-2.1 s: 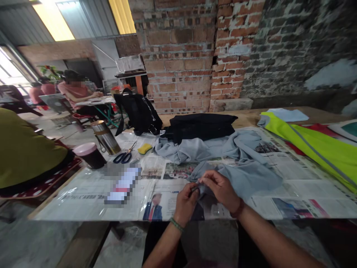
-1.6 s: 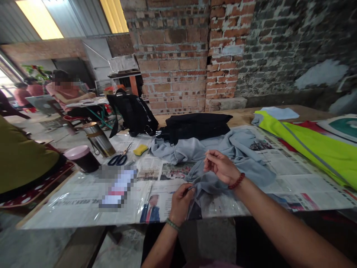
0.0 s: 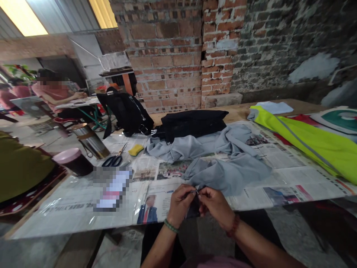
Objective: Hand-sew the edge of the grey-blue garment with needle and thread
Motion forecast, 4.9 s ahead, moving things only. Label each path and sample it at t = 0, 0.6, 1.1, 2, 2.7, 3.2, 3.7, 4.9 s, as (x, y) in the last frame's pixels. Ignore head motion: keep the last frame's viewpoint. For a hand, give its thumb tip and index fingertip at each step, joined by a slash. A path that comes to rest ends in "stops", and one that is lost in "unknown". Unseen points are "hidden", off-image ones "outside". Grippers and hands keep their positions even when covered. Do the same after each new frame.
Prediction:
grey-blue garment: (230, 167) (229, 167) (236, 167) (234, 167) (236, 162) (237, 161) (234, 164) (234, 164)
sewing needle with thread: (197, 193) (199, 192) (198, 184) (196, 180) (201, 159) (214, 166) hidden (200, 181)
left hand: (194, 194)/(197, 193) (194, 195)/(198, 193) (194, 195)/(198, 191) (193, 189)/(194, 188) (193, 189)/(193, 188) (199, 198)/(202, 198) (190, 200)/(191, 199) (195, 189)/(198, 185)
right hand: (198, 195)/(197, 198) (200, 193)/(204, 191) (208, 178)/(206, 182) (197, 175)/(200, 175) (200, 158)/(203, 158) (215, 168)/(215, 169) (209, 172)/(209, 173) (204, 177)/(203, 178)

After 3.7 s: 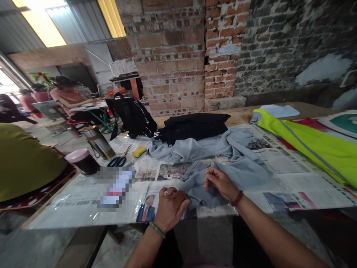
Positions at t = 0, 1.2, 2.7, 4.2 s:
grey-blue garment: (235, 165) (235, 165) (235, 165) (228, 170)
sewing needle with thread: hidden (199, 184) (184, 184) hidden
left hand: (188, 202)/(189, 201) (193, 191)/(196, 187) (188, 192)/(189, 194) (174, 204)/(178, 207)
right hand: (207, 175)/(208, 176) (202, 180)/(202, 181) (185, 183)/(184, 185) (247, 195)/(239, 188)

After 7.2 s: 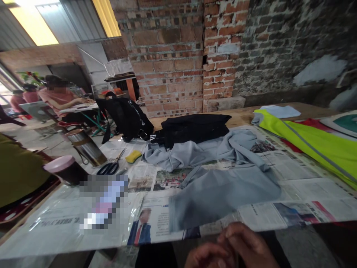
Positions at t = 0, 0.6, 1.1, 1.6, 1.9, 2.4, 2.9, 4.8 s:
grey-blue garment: (226, 177) (224, 177) (226, 155) (231, 184) (235, 186) (230, 183) (224, 184) (214, 182)
right hand: (232, 238)/(227, 243) (234, 160)/(230, 162) (257, 123)/(252, 121) (285, 198)/(277, 191) (275, 197)/(268, 190) (243, 181)/(239, 182) (243, 190)/(239, 188) unknown

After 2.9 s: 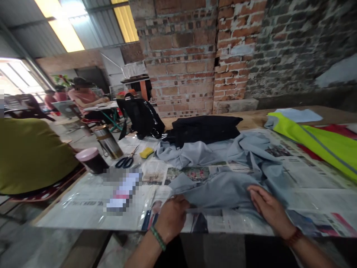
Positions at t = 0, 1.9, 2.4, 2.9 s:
grey-blue garment: (231, 183) (222, 180) (229, 181) (235, 181)
left hand: (178, 214)/(185, 215) (178, 221)/(181, 214) (176, 218)/(179, 216) (174, 211)/(176, 206)

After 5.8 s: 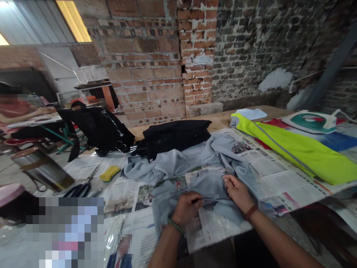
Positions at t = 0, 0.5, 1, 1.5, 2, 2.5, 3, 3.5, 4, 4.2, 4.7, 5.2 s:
grey-blue garment: (212, 180) (211, 180) (213, 178) (213, 179) (214, 180) (211, 179) (212, 179) (211, 176) (205, 176) (202, 176) (202, 181) (208, 179)
sewing needle with thread: hidden hidden (221, 198) (210, 205) (212, 206) (209, 202) (210, 194) (207, 196) (208, 186) (207, 178) (205, 165) (214, 133)

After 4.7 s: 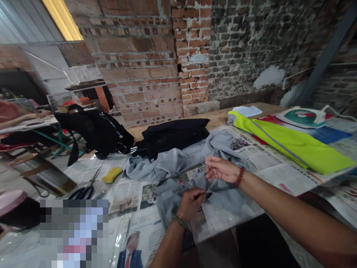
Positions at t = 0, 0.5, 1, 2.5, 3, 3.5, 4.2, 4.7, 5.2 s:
grey-blue garment: (204, 177) (209, 176) (208, 177) (211, 165) (211, 167) (211, 167) (210, 164) (211, 161) (210, 169)
sewing needle with thread: (205, 162) (213, 131) (218, 117) (203, 186) (204, 192) (203, 190) (199, 181) hidden hidden
left hand: (205, 195)/(208, 196) (204, 195)/(207, 196) (204, 195)/(207, 195) (201, 198)/(202, 198) (201, 198)/(203, 199) (201, 198)/(203, 199) (202, 195)/(204, 197) stops
right hand: (206, 162)/(207, 163) (214, 132)/(215, 133) (218, 118)/(219, 119) (210, 186)/(207, 189) (210, 188)/(205, 193) (210, 189)/(205, 194) (199, 180)/(202, 182) (204, 178)/(200, 179) (205, 196)/(202, 195)

